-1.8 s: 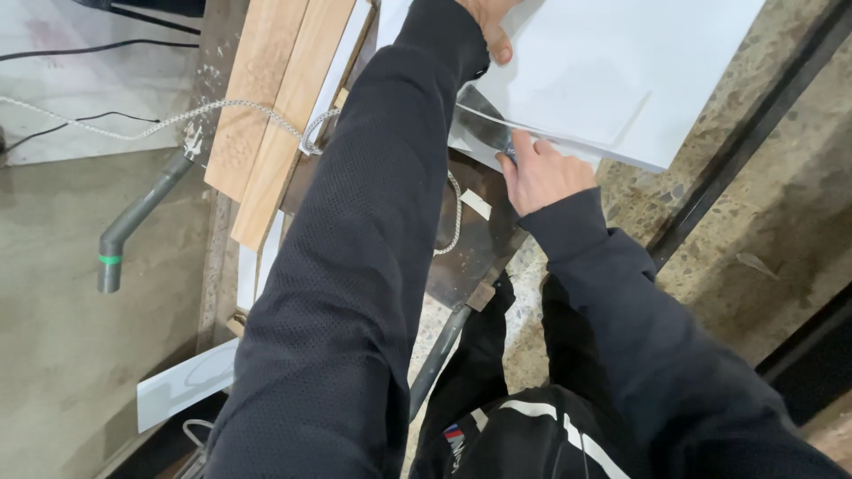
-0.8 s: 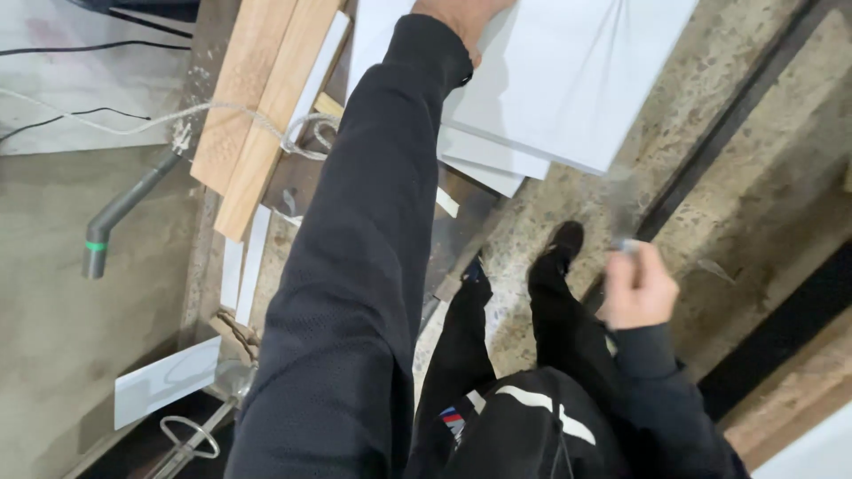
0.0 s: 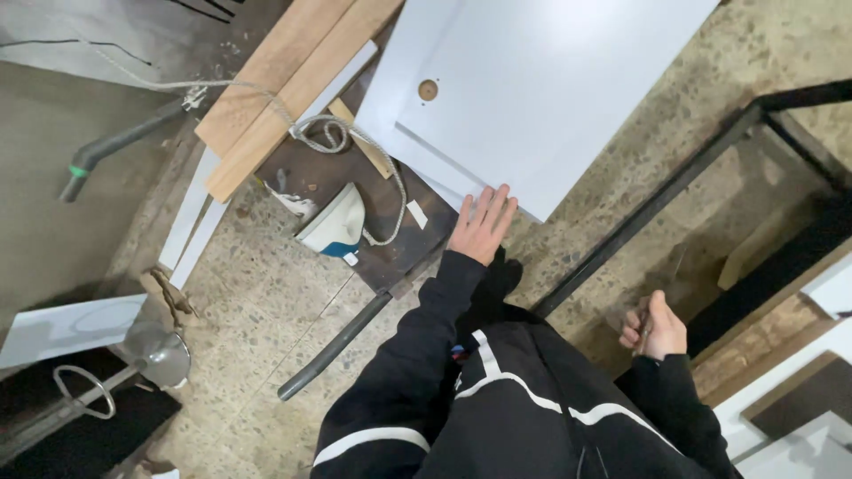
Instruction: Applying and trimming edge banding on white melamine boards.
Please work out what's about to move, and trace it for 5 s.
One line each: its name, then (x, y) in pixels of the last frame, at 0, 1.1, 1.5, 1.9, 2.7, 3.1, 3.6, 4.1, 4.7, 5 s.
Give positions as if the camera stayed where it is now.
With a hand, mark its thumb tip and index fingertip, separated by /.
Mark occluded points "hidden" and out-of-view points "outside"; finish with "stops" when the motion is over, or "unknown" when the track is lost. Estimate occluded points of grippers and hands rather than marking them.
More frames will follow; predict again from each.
white melamine board with hinge holes: (552, 82) (577, 54) (569, 67) (570, 68) (569, 64) (566, 60) (567, 50) (568, 49) (561, 58) (538, 61)
metal putty knife with wooden handle: (643, 323) (538, 219) (534, 220) (531, 219) (521, 203) (499, 187) (461, 165) (450, 102) (485, 135) (460, 142)
left hand: (501, 220)/(510, 194) (570, 217)/(549, 205) (569, 208)/(554, 199) (566, 209)/(555, 201) (567, 209)/(560, 206) (574, 209)/(561, 208) (573, 210)/(565, 212) (569, 210)/(562, 209) (573, 202)/(560, 197) (576, 174)/(575, 169)
right hand: (661, 294)/(642, 310) (564, 236)/(542, 209) (558, 237)/(537, 212) (553, 237)/(532, 210) (540, 227)/(524, 196) (518, 212)/(501, 181) (478, 182)/(459, 154) (467, 120)/(453, 82) (503, 116)/(473, 146) (461, 118)/(448, 157)

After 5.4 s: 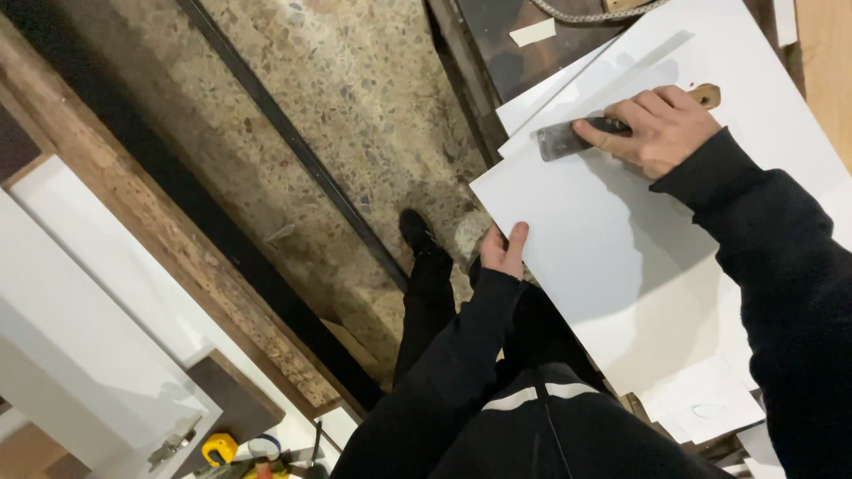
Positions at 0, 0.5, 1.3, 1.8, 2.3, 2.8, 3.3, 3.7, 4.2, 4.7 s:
metal putty knife with wooden handle: (602, 130) (591, 125) (612, 103) (578, 119) (586, 122) (551, 131) (544, 135) (636, 159) (692, 285) (716, 364)
left hand: (522, 224)/(518, 212) (524, 222)/(520, 212) (524, 221)/(517, 205) (524, 221)/(519, 208) (524, 220)/(521, 206) (524, 219)/(520, 206) (527, 218)/(522, 203) (521, 212)/(499, 200) (566, 192)/(524, 147) (613, 153)/(599, 97)
right hand: (626, 133)/(586, 113) (618, 133)/(578, 119) (628, 119)/(578, 110) (596, 120)/(546, 121) (604, 124)/(561, 118) (569, 128)/(526, 130) (559, 134)/(514, 137) (662, 179)/(645, 153) (695, 307)/(713, 276) (691, 359)/(710, 353)

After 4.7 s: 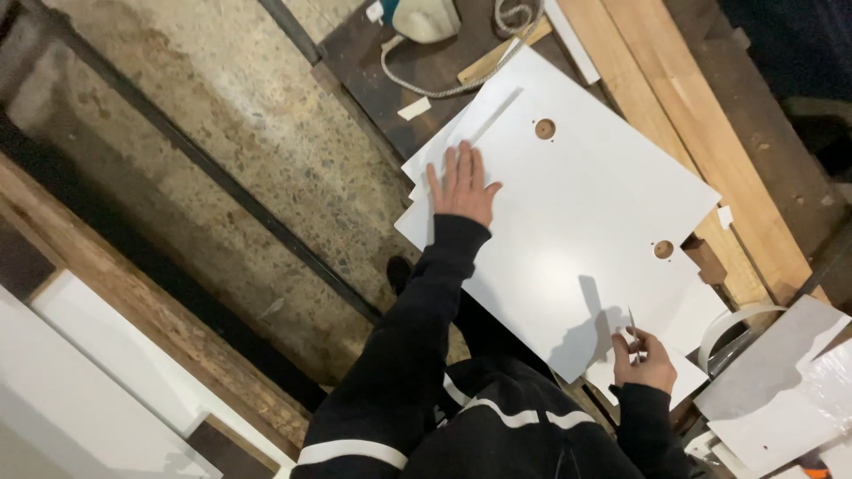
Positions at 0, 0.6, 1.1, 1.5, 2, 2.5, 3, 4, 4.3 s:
white melamine board with hinge holes: (552, 226) (557, 230) (622, 233) outside (684, 266) (698, 312) outside outside outside
metal putty knife with wooden handle: (635, 338) (559, 337) (573, 359) (609, 354) (770, 422) outside outside outside outside
left hand: (497, 187)/(472, 150) (435, 225)/(433, 218) (537, 266)/(523, 248) (730, 343)/(716, 275) (550, 165)/(557, 130) (665, 145)/(717, 36) outside outside outside
right hand: (613, 338)/(630, 330) (525, 346)/(575, 319) (547, 367)/(609, 344) (565, 334)/(669, 305) (695, 369)/(819, 385) (730, 437)/(759, 438) outside outside outside

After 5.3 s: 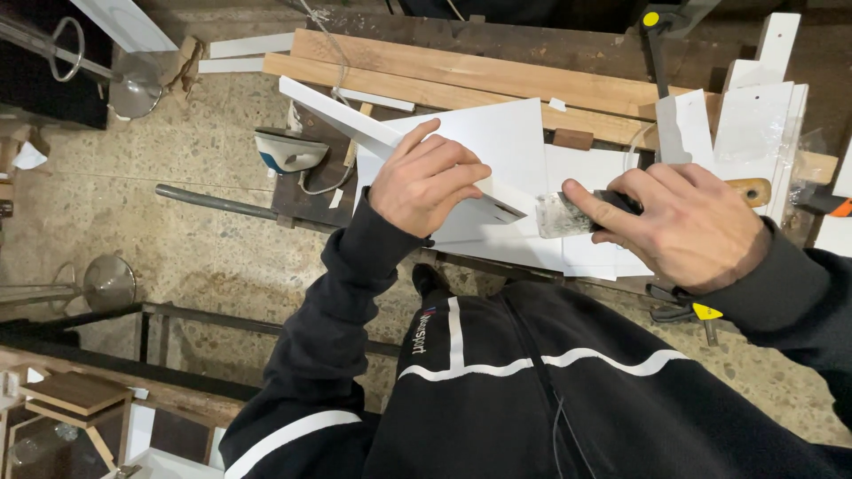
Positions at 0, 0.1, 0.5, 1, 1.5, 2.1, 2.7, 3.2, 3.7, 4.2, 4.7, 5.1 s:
metal putty knife with wooden handle: (610, 208) (609, 207) (610, 214) (600, 212) (588, 209) (572, 206) (561, 210) (551, 205) (532, 185) (513, 179) (499, 174) (480, 165)
thin white edge banding offcut: hidden hidden hidden hidden hidden hidden (529, 188) (524, 191) (513, 180) (506, 180) (501, 177) (479, 172)
left hand: (478, 192)/(482, 173) (480, 193)/(483, 172) (485, 193)/(485, 172) (482, 195)/(484, 173) (481, 191)/(478, 167) (480, 189)/(469, 165) (466, 175)/(454, 154) (403, 150)/(392, 128) (402, 140)/(392, 129) (402, 140)/(391, 127) (403, 139)/(393, 125) (380, 130)/(367, 107)
right hand: (601, 247)/(561, 186) (602, 248)/(559, 186) (603, 253)/(567, 191) (595, 244)/(559, 184) (569, 250)/(558, 181) (554, 241)/(550, 175) (550, 241)/(565, 176) (537, 238)/(555, 176) (520, 222)/(538, 163) (503, 213)/(517, 154) (488, 205)/(498, 147) (468, 197)/(480, 139)

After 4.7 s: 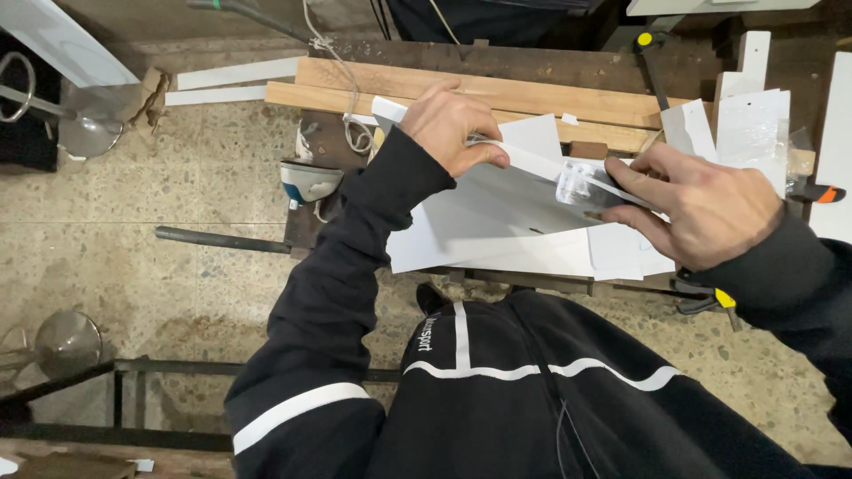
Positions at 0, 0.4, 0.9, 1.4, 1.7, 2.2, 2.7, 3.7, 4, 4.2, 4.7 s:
white melamine board with hinge holes: (516, 194) (512, 191) (511, 188) (508, 189) (505, 188) (502, 184) (491, 191) (482, 193) stops
metal putty knife with wooden handle: (615, 190) (599, 183) (581, 167) (566, 162) (552, 156) (548, 155) (518, 143) (478, 136) (458, 129) (444, 129) (432, 126)
thin white edge banding offcut: (618, 193) (601, 191) (590, 177) (585, 168) (574, 165) (586, 168) (568, 157) (555, 141) (545, 131) (538, 129) (531, 122)
left hand: (506, 163)/(489, 150) (479, 156)/(460, 134) (465, 143)/(448, 130) (463, 142)/(447, 129) (464, 146)/(448, 132) (428, 118)/(409, 104) (422, 122)/(402, 115) (418, 145)/(403, 114) (427, 147)/(406, 114) (431, 146)/(412, 110) (434, 145)/(417, 108)
right hand: (608, 221)/(609, 164) (591, 215)/(593, 158) (580, 202)/(579, 147) (563, 195)/(562, 141) (550, 190)/(549, 137) (551, 189)/(549, 136) (518, 179)/(518, 128) (481, 172)/(479, 119) (462, 163)/(458, 112) (450, 165)/(446, 115) (435, 157)/(433, 103)

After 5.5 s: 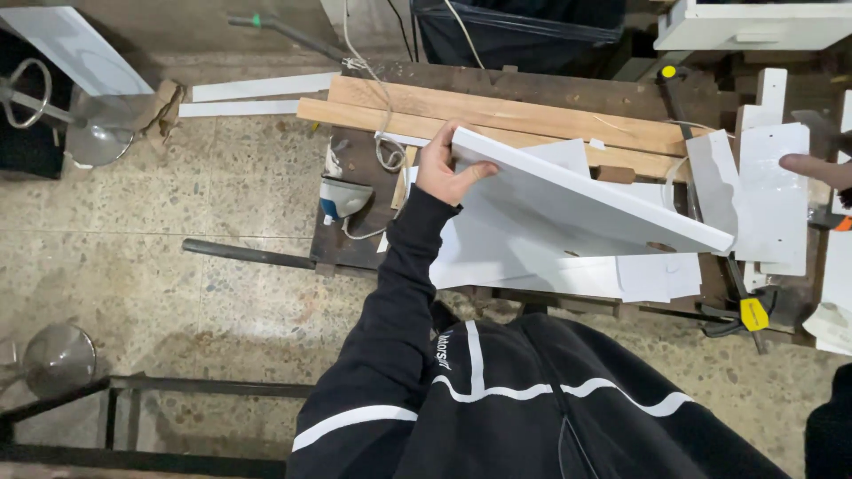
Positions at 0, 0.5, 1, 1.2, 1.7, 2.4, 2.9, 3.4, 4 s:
white melamine board with hinge holes: (570, 210) (569, 202) (571, 201) (576, 197) (593, 193) (612, 183) (603, 186) stops
metal putty knife with wooden handle: hidden hidden (815, 228) (829, 243) (841, 251) (803, 260) (771, 254) (746, 236) (723, 227)
left hand: (496, 168)/(479, 138) (494, 166)/(476, 136) (493, 158)/(476, 130) (499, 155)/(476, 117) (661, 228)/(681, 194) (639, 199)/(649, 177) (618, 200)/(634, 174) stops

